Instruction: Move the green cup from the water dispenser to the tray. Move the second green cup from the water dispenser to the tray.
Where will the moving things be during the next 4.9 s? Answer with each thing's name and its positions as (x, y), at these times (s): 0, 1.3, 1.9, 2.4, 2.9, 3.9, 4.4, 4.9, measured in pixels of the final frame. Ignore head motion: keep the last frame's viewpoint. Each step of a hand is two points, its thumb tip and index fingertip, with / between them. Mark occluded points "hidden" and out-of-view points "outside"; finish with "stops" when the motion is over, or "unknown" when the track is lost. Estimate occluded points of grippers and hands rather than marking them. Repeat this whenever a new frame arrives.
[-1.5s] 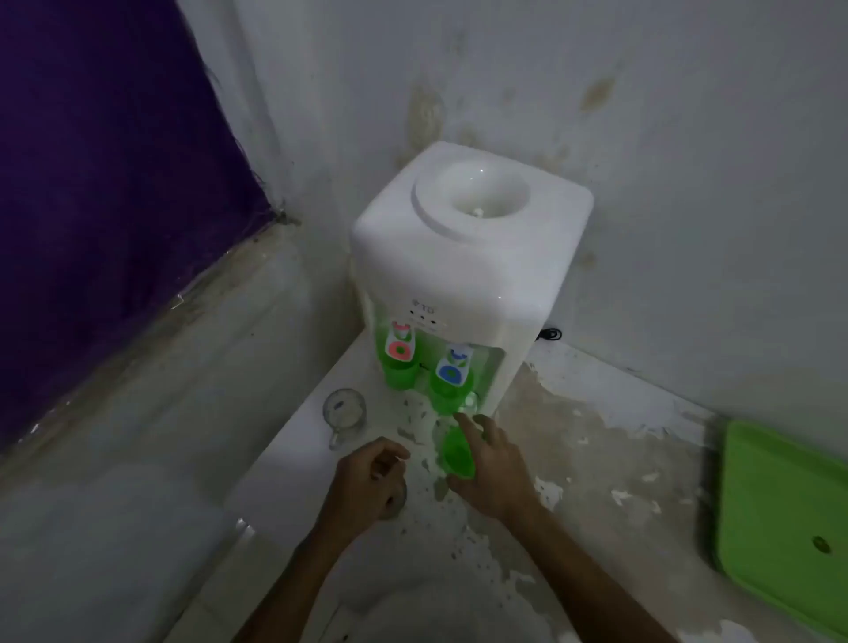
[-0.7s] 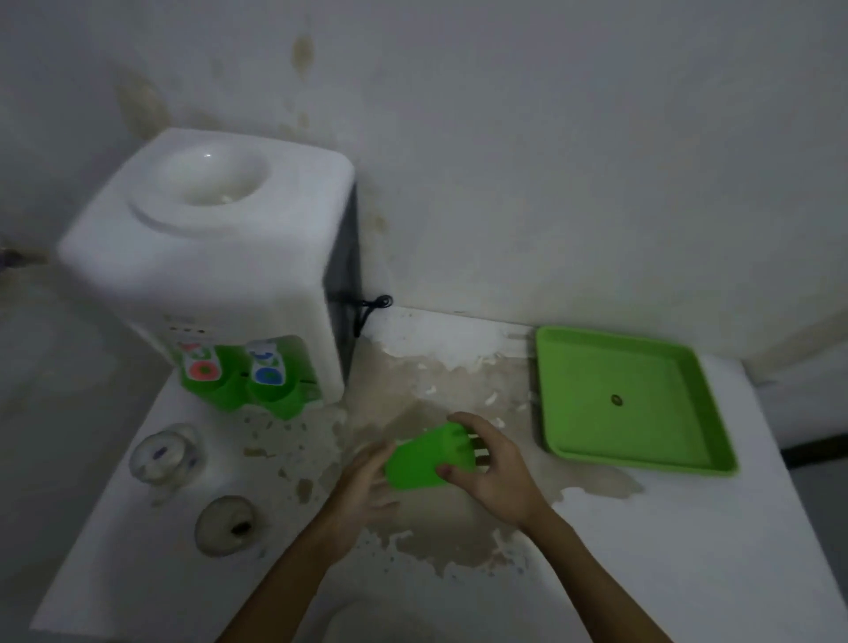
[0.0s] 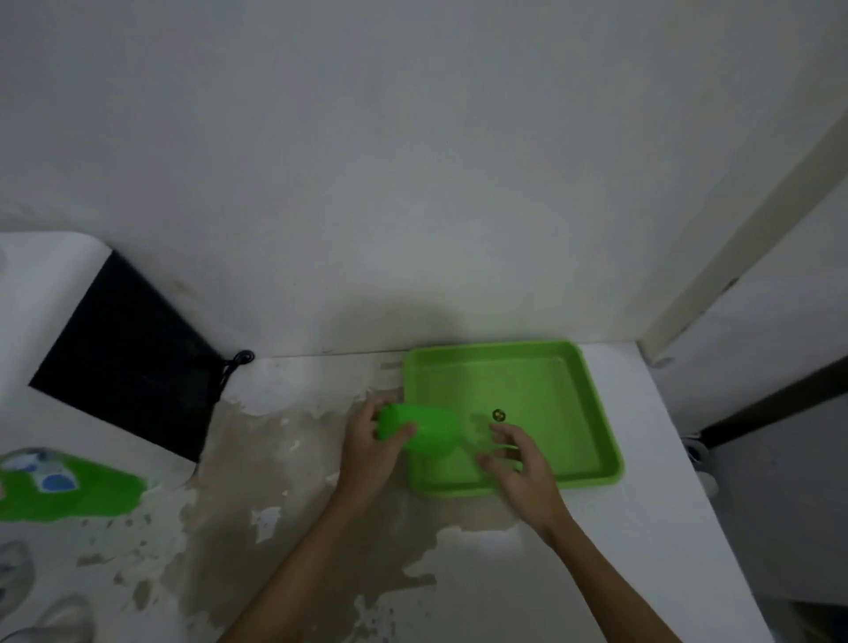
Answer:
green plastic cup: (419, 428) (435, 373) stops
green plastic cup: (103, 492) (103, 492) (101, 491) (121, 521) (303, 461) (442, 410) (438, 406) (430, 414)
left hand: (412, 429)/(400, 406) (299, 481)/(299, 475) (55, 527)/(48, 495) (87, 531)/(76, 544) (252, 487)/(250, 494) (386, 456)/(390, 451) (385, 461)/(391, 455) (305, 496)/(309, 491)
right hand: (478, 457)/(487, 428) (374, 461)/(372, 456) (130, 509)/(121, 511) (181, 522)/(171, 518) (318, 464)/(293, 485) (432, 424)/(448, 383) (432, 428)/(451, 376) (426, 435)/(444, 396)

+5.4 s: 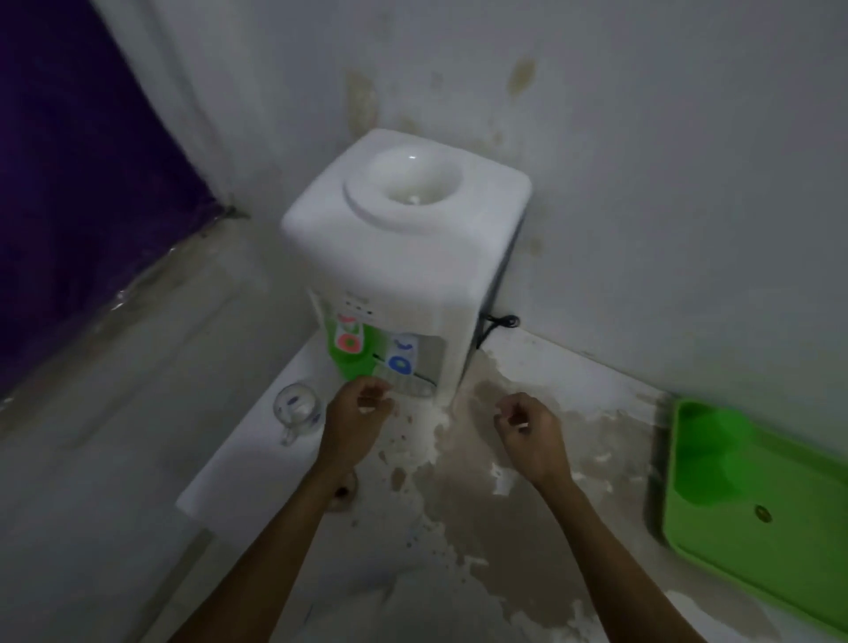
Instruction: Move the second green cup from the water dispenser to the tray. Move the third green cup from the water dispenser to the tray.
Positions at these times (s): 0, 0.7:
left hand: (389, 406)/(386, 395) (372, 367)/(347, 337)
right hand: (500, 419)/(499, 411) (455, 423)/(446, 420)

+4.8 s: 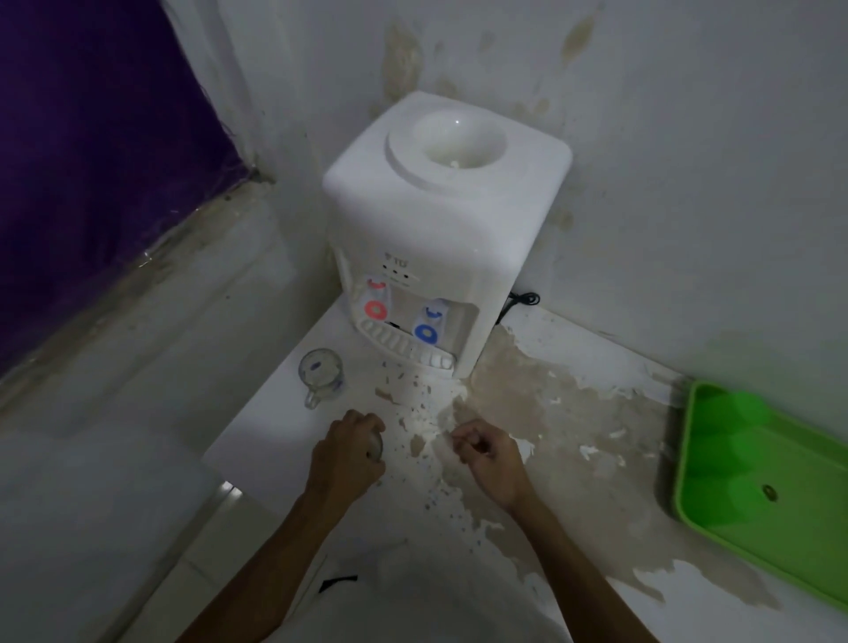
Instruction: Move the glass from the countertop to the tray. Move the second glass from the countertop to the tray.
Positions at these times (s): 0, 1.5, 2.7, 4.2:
clear glass mug: (367, 448) (821, 528) (790, 488) (790, 488)
glass mug with blue pattern: (321, 373) (321, 373) (321, 373) (344, 381)
left hand: (382, 464)/(381, 431) (722, 495)/(742, 491) (650, 486)/(663, 480) (371, 398)/(350, 361)
right hand: (459, 444)/(452, 442) (819, 522)/outside (818, 488)/(819, 488) (481, 427)/(475, 431)

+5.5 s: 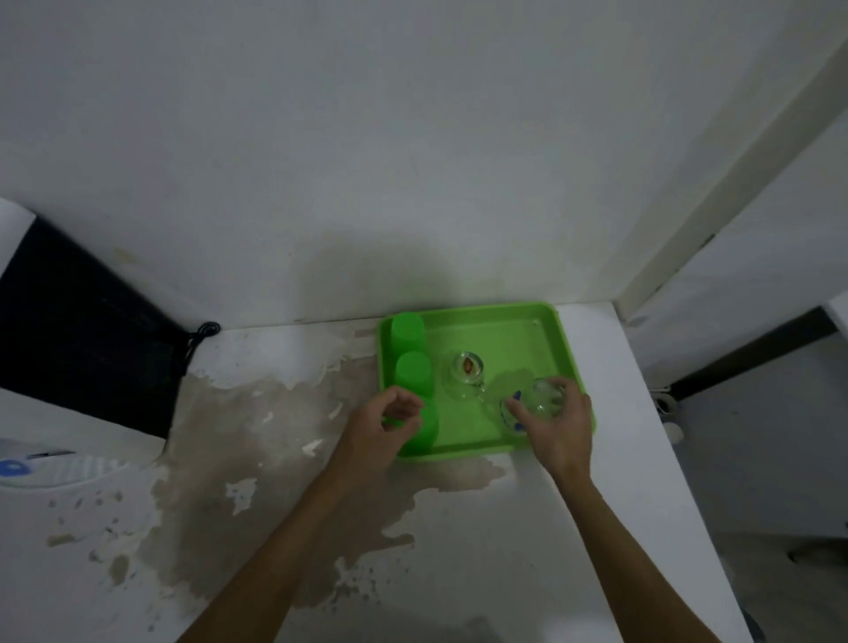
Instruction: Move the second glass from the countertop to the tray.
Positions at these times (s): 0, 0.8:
glass mug with blue pattern: (533, 404) (514, 411)
left hand: (418, 421)/(423, 408) (402, 411)/(407, 401)
right hand: (508, 404)/(545, 386) (499, 428)/(524, 390)

